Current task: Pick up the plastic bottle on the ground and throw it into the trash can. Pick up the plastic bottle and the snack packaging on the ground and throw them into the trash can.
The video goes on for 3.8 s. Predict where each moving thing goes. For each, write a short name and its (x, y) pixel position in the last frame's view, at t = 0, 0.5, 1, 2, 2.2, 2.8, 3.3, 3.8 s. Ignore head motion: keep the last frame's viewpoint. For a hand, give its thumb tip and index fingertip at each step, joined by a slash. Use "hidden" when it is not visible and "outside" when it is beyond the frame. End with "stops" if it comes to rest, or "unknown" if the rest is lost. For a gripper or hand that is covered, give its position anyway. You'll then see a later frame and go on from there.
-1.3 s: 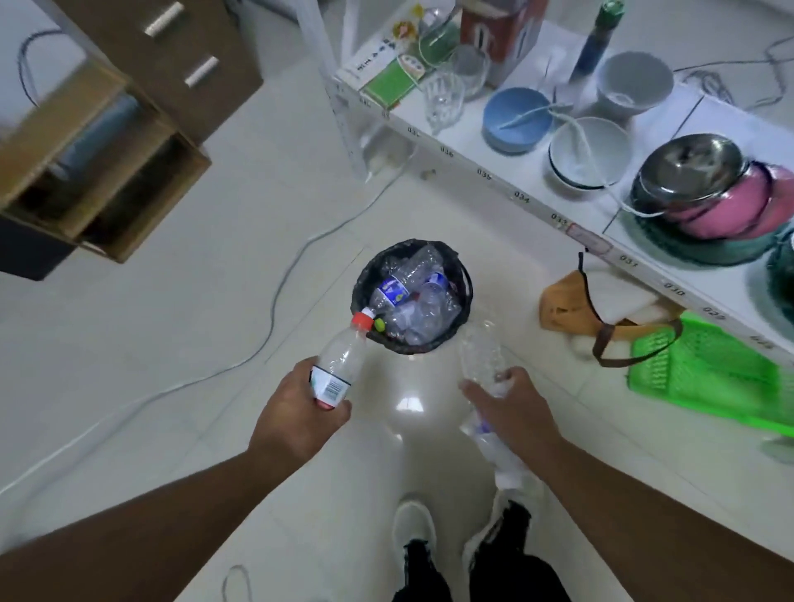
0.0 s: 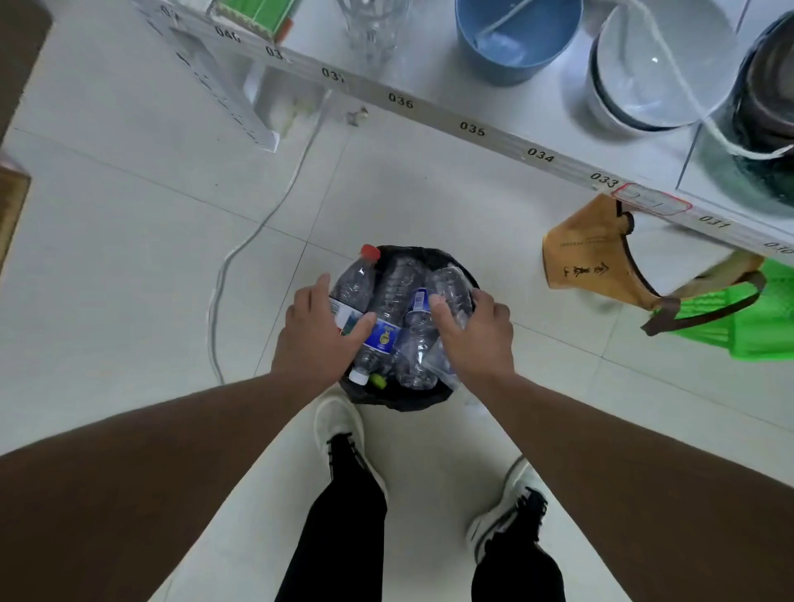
crumpled clear bottle with blue label: (449, 333) (465, 351) stops
left hand: (370, 314)/(323, 274) (353, 327)/(311, 290) (458, 350)/(438, 287) outside outside outside outside outside
right hand: (437, 296)/(472, 290) (510, 310)/(509, 311) (632, 371)/(603, 384) outside outside outside outside outside

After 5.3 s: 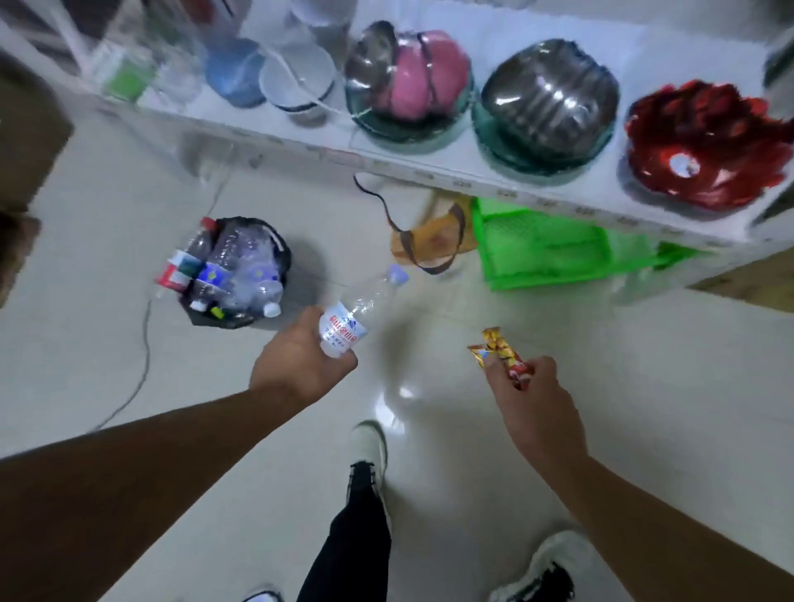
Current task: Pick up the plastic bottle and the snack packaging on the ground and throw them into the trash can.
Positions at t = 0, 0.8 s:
small clear bottle with white label and bluish cap: (356, 315) (112, 296)
red and yellow snack wrapper: (504, 359) (233, 254)
left hand: (349, 352)/(331, 330) (120, 318)/(97, 317)
right hand: (490, 360)/(518, 377) (214, 252)/(246, 263)

